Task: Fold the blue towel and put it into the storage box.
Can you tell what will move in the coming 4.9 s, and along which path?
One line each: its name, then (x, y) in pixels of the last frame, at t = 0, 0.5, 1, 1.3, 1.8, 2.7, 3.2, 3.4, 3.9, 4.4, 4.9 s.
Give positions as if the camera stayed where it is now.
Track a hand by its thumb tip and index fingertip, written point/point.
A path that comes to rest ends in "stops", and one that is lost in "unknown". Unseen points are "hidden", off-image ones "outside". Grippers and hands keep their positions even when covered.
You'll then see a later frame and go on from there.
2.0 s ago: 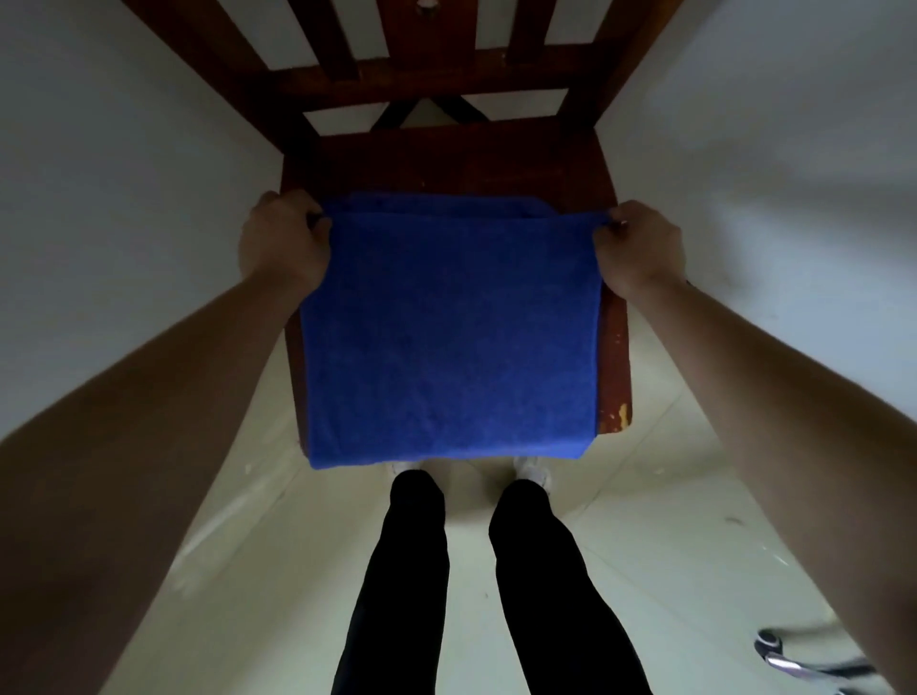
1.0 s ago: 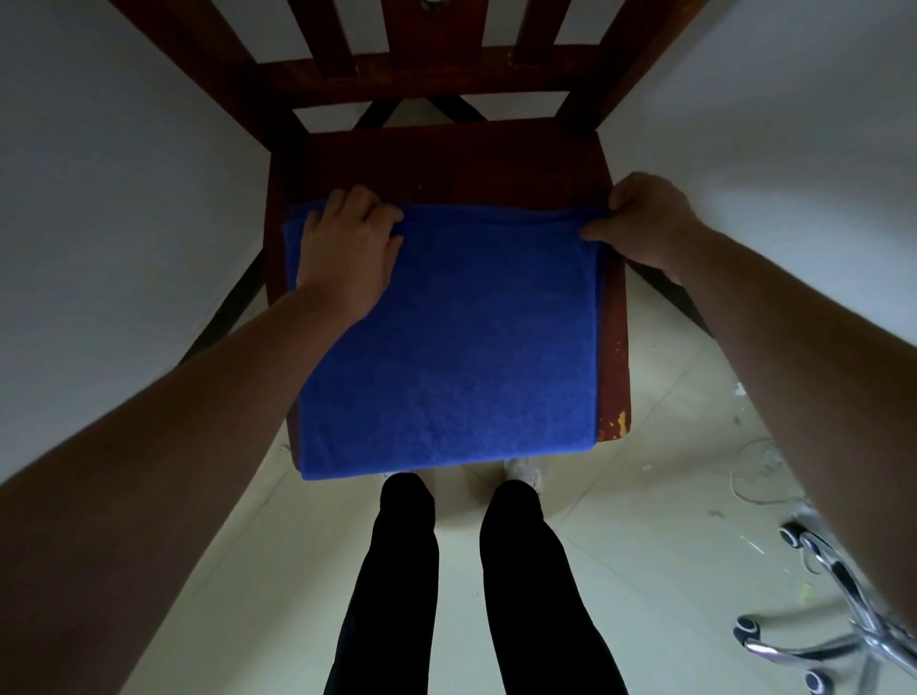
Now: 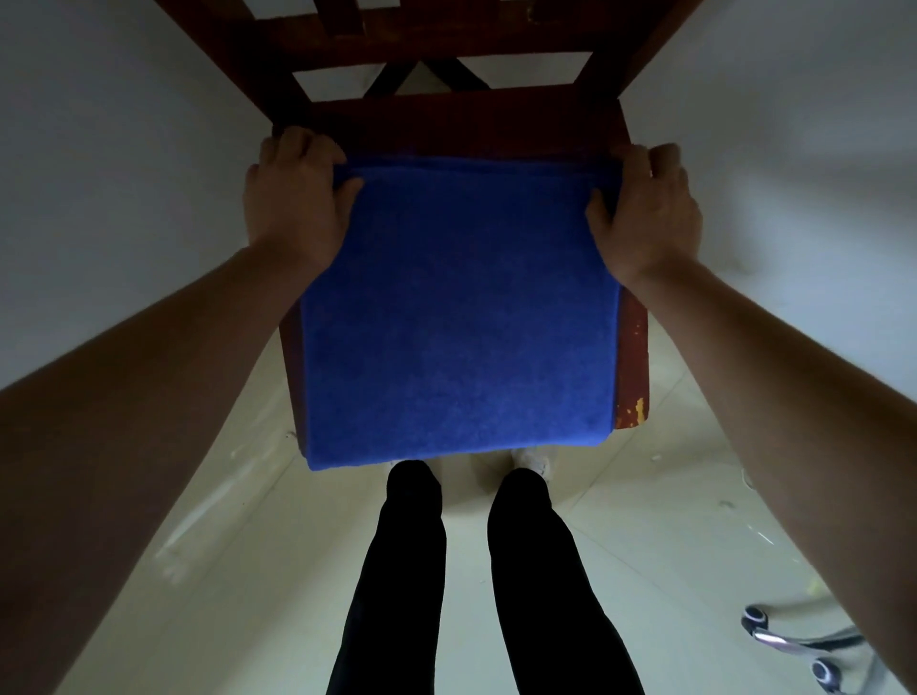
blue towel: (461, 308) (460, 310) (453, 270) (453, 313) (459, 358) (460, 356) (453, 267) (462, 268) (492, 272) (406, 278) (380, 288)
left hand: (352, 175)/(331, 155) (310, 164)/(302, 144) (254, 173)/(259, 155) (292, 367)/(303, 349) (309, 428)/(309, 416) (412, 356)/(389, 282) (415, 280)/(379, 195) (475, 335)/(450, 204) (516, 348)/(493, 206) (240, 231)/(286, 246) (251, 231)/(292, 247)
right hand: (599, 191)/(620, 152) (621, 157)/(619, 122) (640, 151)/(642, 132) (624, 339)/(614, 325) (621, 411)/(618, 401) (547, 300)/(591, 285) (558, 209)/(591, 215) (562, 270)/(597, 278) (634, 278)/(635, 271) (446, 246)/(465, 184) (436, 292)/(426, 274)

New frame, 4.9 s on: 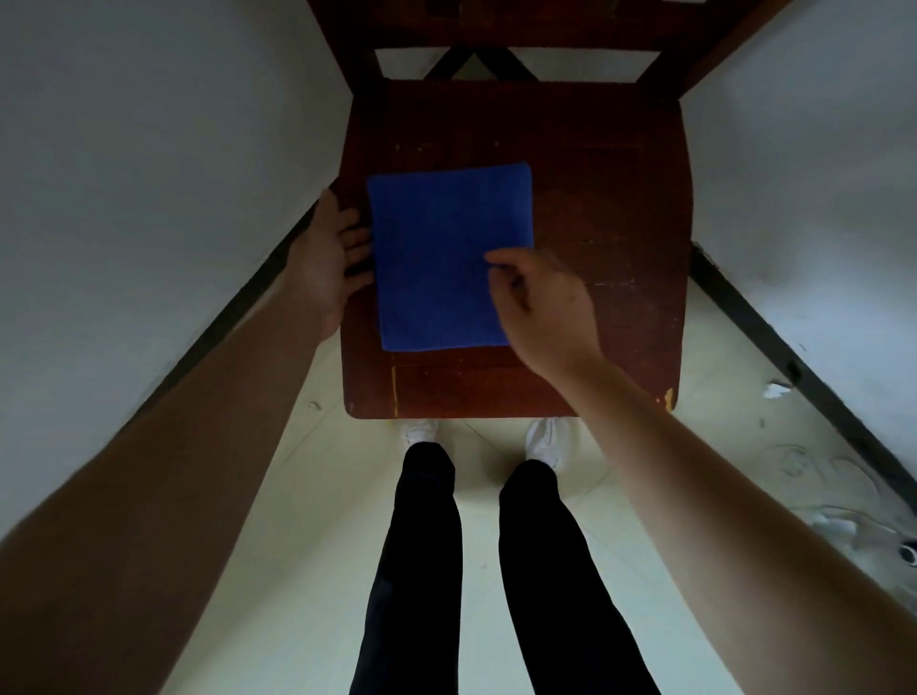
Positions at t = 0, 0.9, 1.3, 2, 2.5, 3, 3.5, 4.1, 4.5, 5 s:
blue towel: (449, 257) (479, 284) outside hidden hidden hidden hidden hidden outside outside
left hand: (336, 193)/(363, 214) (422, 299)/(433, 268) (798, 317)/(900, 64) unknown
right hand: (502, 264)/(492, 249) (547, 284)/(522, 268) unknown

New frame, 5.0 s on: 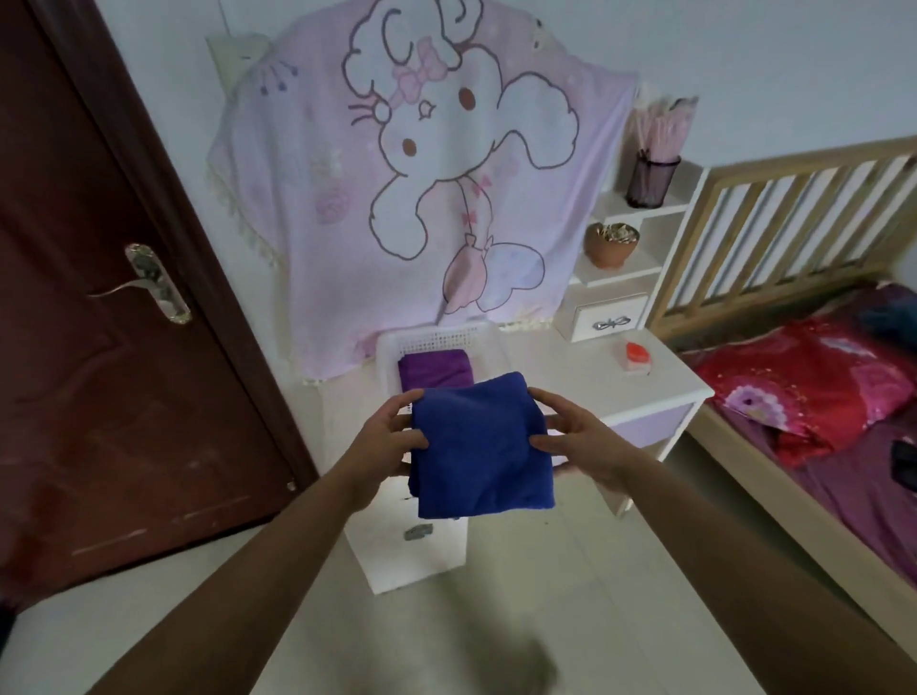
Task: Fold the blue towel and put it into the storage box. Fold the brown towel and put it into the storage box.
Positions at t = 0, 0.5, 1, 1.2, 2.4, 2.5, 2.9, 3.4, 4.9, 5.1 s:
blue towel: (480, 447) (466, 318) (440, 353) (438, 350) (443, 363) (443, 363) hidden hidden hidden hidden
left hand: (425, 442)/(429, 397) (424, 344)/(424, 316) (409, 370)/(408, 355) (417, 362)/(413, 351) (517, 261)/(516, 229) (555, 261)/(556, 231) outside unknown
right hand: (530, 444)/(524, 394) (494, 337)/(482, 312) (469, 370)/(462, 359) (469, 369)/(460, 344) (588, 263)/(610, 240) (641, 268)/(671, 244) outside unknown

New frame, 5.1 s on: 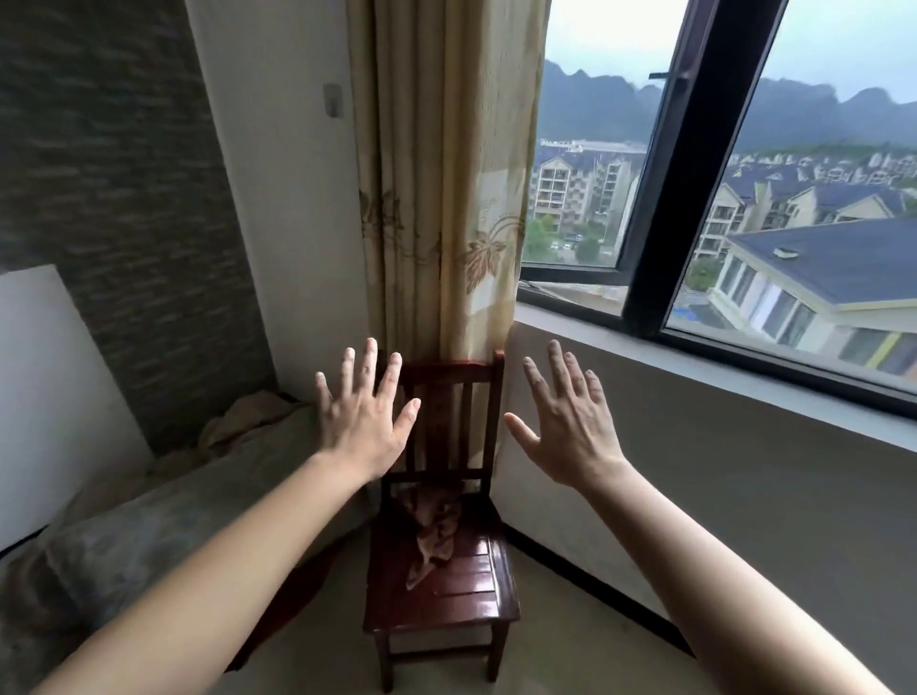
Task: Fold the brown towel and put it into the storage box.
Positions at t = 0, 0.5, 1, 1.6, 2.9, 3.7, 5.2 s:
brown towel: (433, 527) (433, 527) (433, 527) (432, 537) (425, 488) (426, 421) (429, 410)
left hand: (414, 398)/(392, 353) (436, 431)/(419, 411) (424, 519)/(406, 511) (404, 580)/(398, 589) (398, 431)/(401, 451) (418, 317)/(415, 327) (337, 339)/(339, 343)
right hand: (507, 414)/(533, 358) (511, 443)/(523, 411) (474, 514)/(467, 489) (462, 582)/(459, 576) (463, 508)/(464, 500) (448, 429)/(447, 435) (523, 346)/(506, 342)

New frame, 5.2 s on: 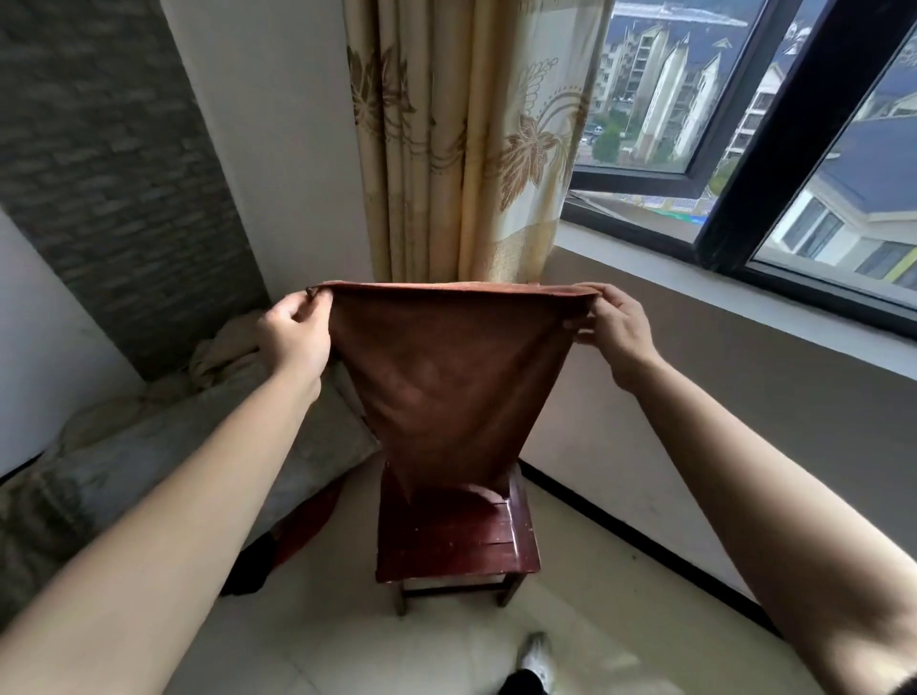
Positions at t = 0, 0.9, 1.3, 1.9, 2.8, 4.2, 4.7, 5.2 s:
brown towel: (451, 375) (484, 332) (480, 358) (452, 544) (451, 509) (447, 514) (451, 476) (458, 424)
left hand: (323, 289)/(327, 294) (375, 211)/(377, 213) (365, 284)/(368, 309) (369, 598)/(372, 618) (380, 484)/(378, 494) (392, 483)/(384, 469) (393, 438)/(392, 425) (396, 443)/(403, 434)
right hand: (593, 303)/(569, 296) (594, 226)/(582, 234) (603, 302)/(593, 305) (557, 581)/(548, 593) (509, 468)/(509, 475) (489, 470)/(495, 466) (502, 427)/(501, 426) (523, 422)/(518, 414)

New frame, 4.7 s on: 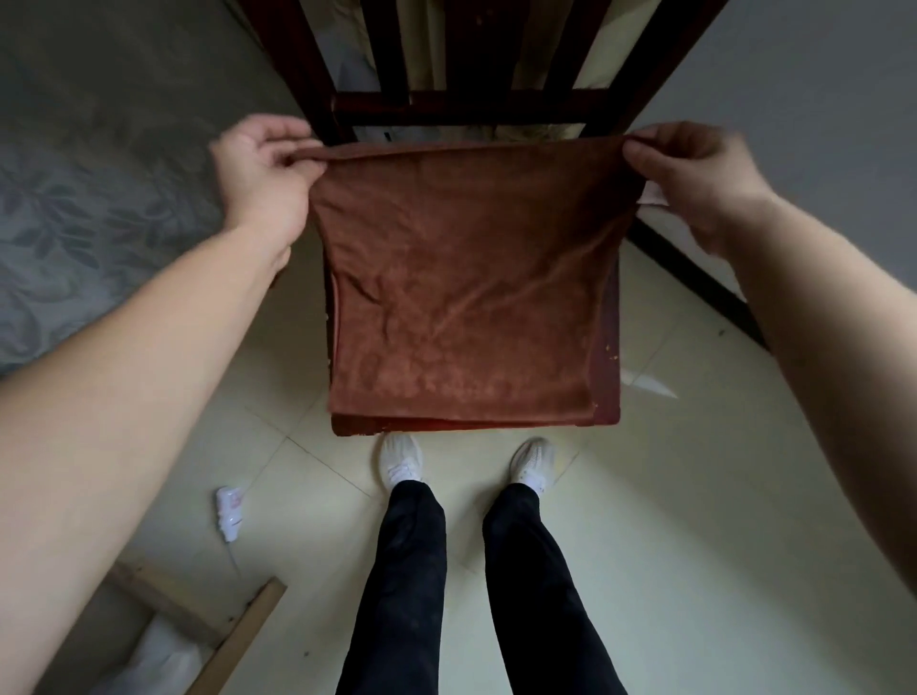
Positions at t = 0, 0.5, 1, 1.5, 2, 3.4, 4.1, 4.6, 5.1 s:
brown towel: (470, 279) (508, 174) (469, 358) (460, 327) (449, 286) (452, 310) (472, 319) (499, 323) (489, 320)
left hand: (318, 170)/(305, 134) (263, 249)/(290, 205) (351, 495)/(378, 474) (328, 335)/(324, 314) (311, 234)/(302, 226) (444, 372)/(421, 302) (468, 382)/(443, 298) (495, 393)/(486, 260) (424, 285)/(389, 244)
right hand: (626, 152)/(622, 146) (789, 177)/(767, 130) (618, 472)/(598, 466) (606, 324)/(598, 311) (562, 213)/(564, 217) (570, 277)/(590, 249) (570, 318)/(578, 324) (591, 336)/(594, 328) (564, 311)/(568, 282)

